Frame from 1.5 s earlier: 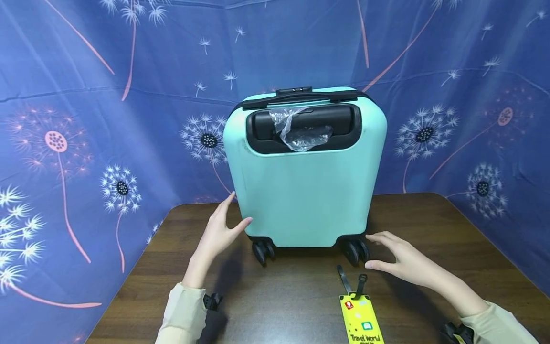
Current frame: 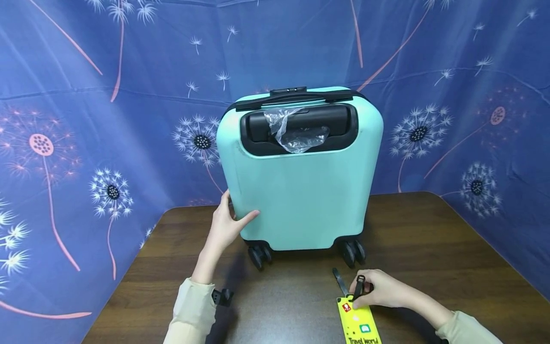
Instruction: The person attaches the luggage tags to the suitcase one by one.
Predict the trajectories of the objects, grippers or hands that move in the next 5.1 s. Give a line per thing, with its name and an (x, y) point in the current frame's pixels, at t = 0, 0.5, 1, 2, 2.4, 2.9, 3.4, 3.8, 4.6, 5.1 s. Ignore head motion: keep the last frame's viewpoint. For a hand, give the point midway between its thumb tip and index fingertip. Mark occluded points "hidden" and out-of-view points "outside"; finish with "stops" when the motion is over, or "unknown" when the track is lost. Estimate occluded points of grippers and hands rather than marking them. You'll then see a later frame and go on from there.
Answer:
yellow luggage tag with black strap: (358, 323) (359, 322) (361, 317) (368, 314) (369, 306) (376, 290) (382, 278) (383, 271) (391, 251) (387, 239)
right hand: (359, 302) (360, 300) (364, 295) (370, 290) (379, 284) (383, 264) (390, 252) (393, 244) (403, 223) (401, 210)

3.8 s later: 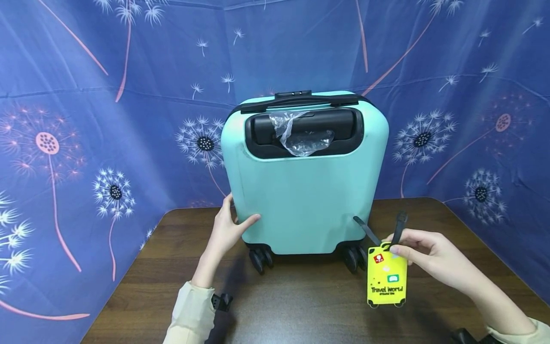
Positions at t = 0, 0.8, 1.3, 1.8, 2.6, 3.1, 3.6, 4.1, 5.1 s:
yellow luggage tag with black strap: (387, 276) (395, 256) (391, 244) (389, 221) (373, 192) (360, 176) (348, 156) (338, 149) (332, 133)
right hand: (397, 249) (408, 228) (405, 215) (408, 196) (388, 162) (371, 143) (354, 120) (339, 112) (327, 96)

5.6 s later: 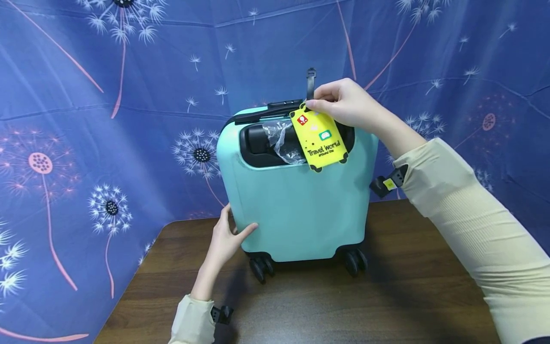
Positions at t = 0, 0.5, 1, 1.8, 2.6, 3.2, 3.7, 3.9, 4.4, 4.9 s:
yellow luggage tag with black strap: (319, 138) (318, 137) (315, 132) (312, 128) stops
left hand: (249, 212) (250, 212) (250, 212) (249, 213) (250, 214) (247, 216) (233, 206) (228, 200) (223, 182) (220, 161)
right hand: (316, 107) (311, 109) (306, 104) (303, 102) (302, 96) stops

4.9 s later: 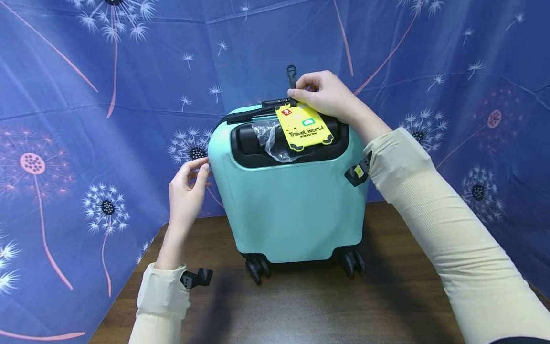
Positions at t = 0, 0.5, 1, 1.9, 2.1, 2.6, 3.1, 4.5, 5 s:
left hand: (211, 161) (210, 136) (211, 114) (244, 84) (251, 82) (266, 88) (277, 94) (275, 88) (275, 85)

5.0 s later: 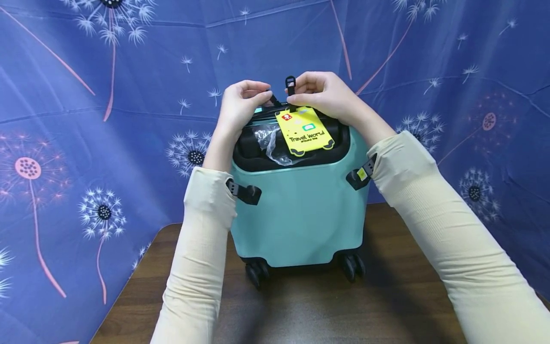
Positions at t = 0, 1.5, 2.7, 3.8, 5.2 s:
left hand: (275, 88) (279, 89) (290, 98) (289, 97) (294, 97)

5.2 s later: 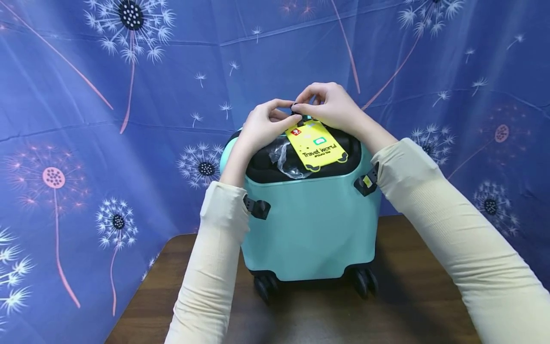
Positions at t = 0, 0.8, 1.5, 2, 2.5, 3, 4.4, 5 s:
yellow luggage tag with black strap: (315, 144) (313, 145) (309, 147) (304, 147) (298, 147) (300, 146) stops
right hand: (299, 104) (304, 100) (304, 98) (301, 101) (305, 101) (306, 100) (307, 95) (305, 103)

